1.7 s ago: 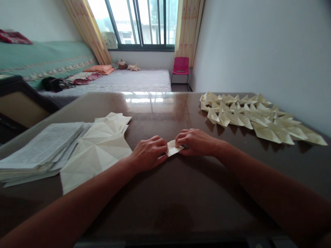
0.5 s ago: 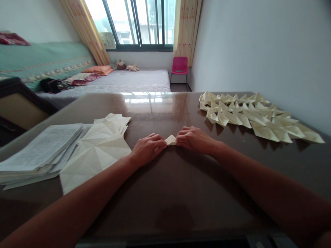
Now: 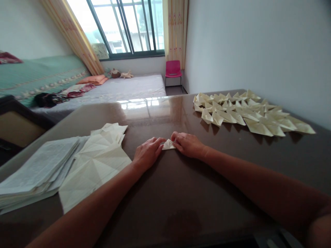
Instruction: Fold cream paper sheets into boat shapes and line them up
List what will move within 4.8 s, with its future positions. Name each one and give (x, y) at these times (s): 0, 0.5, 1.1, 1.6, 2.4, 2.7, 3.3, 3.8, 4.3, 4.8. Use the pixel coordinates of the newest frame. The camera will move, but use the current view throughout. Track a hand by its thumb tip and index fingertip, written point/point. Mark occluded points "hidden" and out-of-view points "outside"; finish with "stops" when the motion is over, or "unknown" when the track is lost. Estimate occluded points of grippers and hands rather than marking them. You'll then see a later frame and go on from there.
cream paper boat: (169, 145) (168, 145) (170, 145) (165, 145) (163, 144) (162, 145) (159, 143) (160, 142) (162, 146) (164, 149)
left hand: (163, 146)/(165, 142) (161, 152)/(170, 147) (157, 153)/(166, 150) (158, 147)/(162, 143) (164, 147)/(166, 141) (163, 148)/(166, 139) (159, 148)/(165, 136) (161, 146)/(164, 137) (158, 146)/(160, 139) (160, 151)/(163, 150)
right hand: (173, 143)/(173, 141) (175, 148)/(173, 147) (187, 151)/(176, 147) (170, 148)/(167, 142) (167, 149)/(166, 147) (167, 152)/(163, 146) (163, 151)/(162, 143) (163, 147)/(160, 140) (167, 146)/(165, 140) (170, 148)/(167, 149)

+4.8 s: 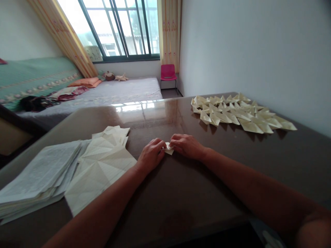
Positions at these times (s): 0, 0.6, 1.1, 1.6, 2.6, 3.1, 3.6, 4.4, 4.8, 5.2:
cream paper boat: (169, 149) (169, 148) (168, 145) (168, 147) (170, 147) (170, 149) (169, 145) (168, 138) (170, 140) (174, 146)
left hand: (164, 150)/(167, 150) (169, 152)/(168, 155) (167, 149)/(165, 152) (165, 147)/(166, 140) (169, 152)/(169, 153) (167, 145)/(166, 145) (163, 142)/(163, 143) (162, 142)/(160, 146) (165, 148)/(166, 149) (169, 152)/(173, 150)
right hand: (174, 147)/(171, 148) (174, 150)/(172, 152) (170, 151)/(169, 149) (171, 150)/(170, 143) (171, 150)/(168, 147) (171, 146)/(171, 145) (172, 140)/(173, 141) (178, 133)/(180, 134) (178, 134)/(178, 134) (175, 148)/(174, 143)

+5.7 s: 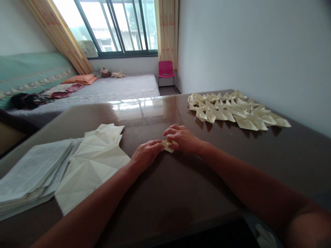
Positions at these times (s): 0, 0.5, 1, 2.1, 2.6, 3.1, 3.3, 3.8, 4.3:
cream paper boat: (169, 146) (166, 145) (164, 144) (163, 144) (161, 140) (235, 125) (243, 128) stops
creased cream paper sheet: (90, 172) (90, 172) (90, 172) (90, 172) (90, 172) (90, 172) (90, 172) (90, 172) (99, 171)
left hand: (163, 149)/(166, 149) (160, 147)/(160, 151) (159, 147)/(158, 150) (162, 152)/(159, 145) (157, 146)/(156, 141) (157, 146)/(160, 140) (157, 147)/(160, 144) (124, 137)/(124, 128) (111, 182)/(107, 163)
right hand: (170, 147)/(169, 145) (171, 146)/(172, 146) (169, 147)/(172, 144) (170, 150)/(166, 140) (169, 140)/(169, 140) (240, 125)/(237, 125) (252, 132)/(251, 132) (245, 139)/(246, 129) (230, 153)/(224, 148)

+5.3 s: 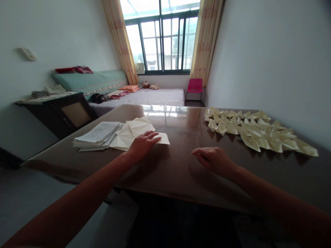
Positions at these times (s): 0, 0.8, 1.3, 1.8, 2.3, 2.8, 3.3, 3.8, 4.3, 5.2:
creased cream paper sheet: (155, 139) (172, 141) (171, 142) (173, 143) (173, 143) (178, 127) (175, 131) (176, 131) stops
creased cream paper sheet: (136, 127) (155, 118) (144, 124) (129, 131) stops
left hand: (154, 142)/(160, 138) (153, 124)/(157, 118) unknown
right hand: (197, 155)/(193, 155) (187, 138)/(184, 135) (185, 144)/(180, 141) (189, 138)/(186, 133) (178, 144)/(178, 132) (186, 127)/(185, 126) (185, 137)/(188, 142) (184, 136)/(183, 132) (181, 140)/(180, 136) (183, 137)/(179, 135)

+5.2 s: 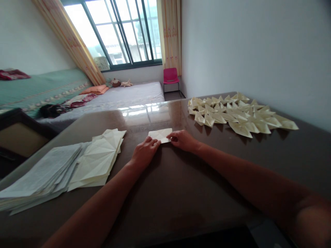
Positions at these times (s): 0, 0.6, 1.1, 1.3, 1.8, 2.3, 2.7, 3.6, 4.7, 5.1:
creased cream paper sheet: (161, 136) (164, 142) (164, 140) (164, 140) (164, 140) (164, 140) (165, 139) (165, 140) (170, 142) (171, 145)
left hand: (158, 147)/(162, 144) (159, 152)/(163, 151) (158, 145)/(159, 141) (158, 145)/(161, 144) (159, 146)/(161, 145) (157, 150)/(165, 144) (158, 151)/(167, 144) (154, 150)/(158, 152) (158, 149)/(164, 147) (159, 153)/(165, 150)
right hand: (172, 142)/(167, 140) (175, 148)/(172, 148) (169, 136)/(175, 139) (169, 136)/(174, 138) (168, 135)/(173, 137) (168, 135)/(171, 136) (170, 145)/(167, 144) (169, 138)/(169, 125) (173, 136)/(177, 141) (173, 139)/(178, 142)

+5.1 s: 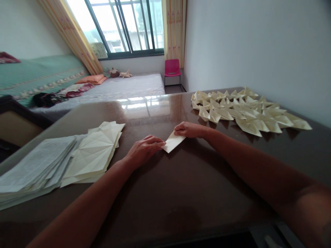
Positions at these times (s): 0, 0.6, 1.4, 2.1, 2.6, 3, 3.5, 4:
creased cream paper sheet: (173, 141) (174, 142) (163, 139) (163, 137) (163, 136) (163, 136) (163, 135) (166, 135)
left hand: (160, 149)/(166, 146) (164, 150)/(170, 147) (151, 139)/(160, 137) (156, 150)/(166, 148) (156, 151)/(165, 151) (158, 150)/(165, 149) (161, 151)/(170, 146) (161, 152)/(171, 146)
right hand: (175, 134)/(180, 137) (174, 135)/(176, 138) (170, 145)/(160, 142) (175, 147)/(172, 146) (169, 139)/(175, 139) (169, 139)/(175, 139) (170, 140)/(172, 136) (178, 139)/(178, 138)

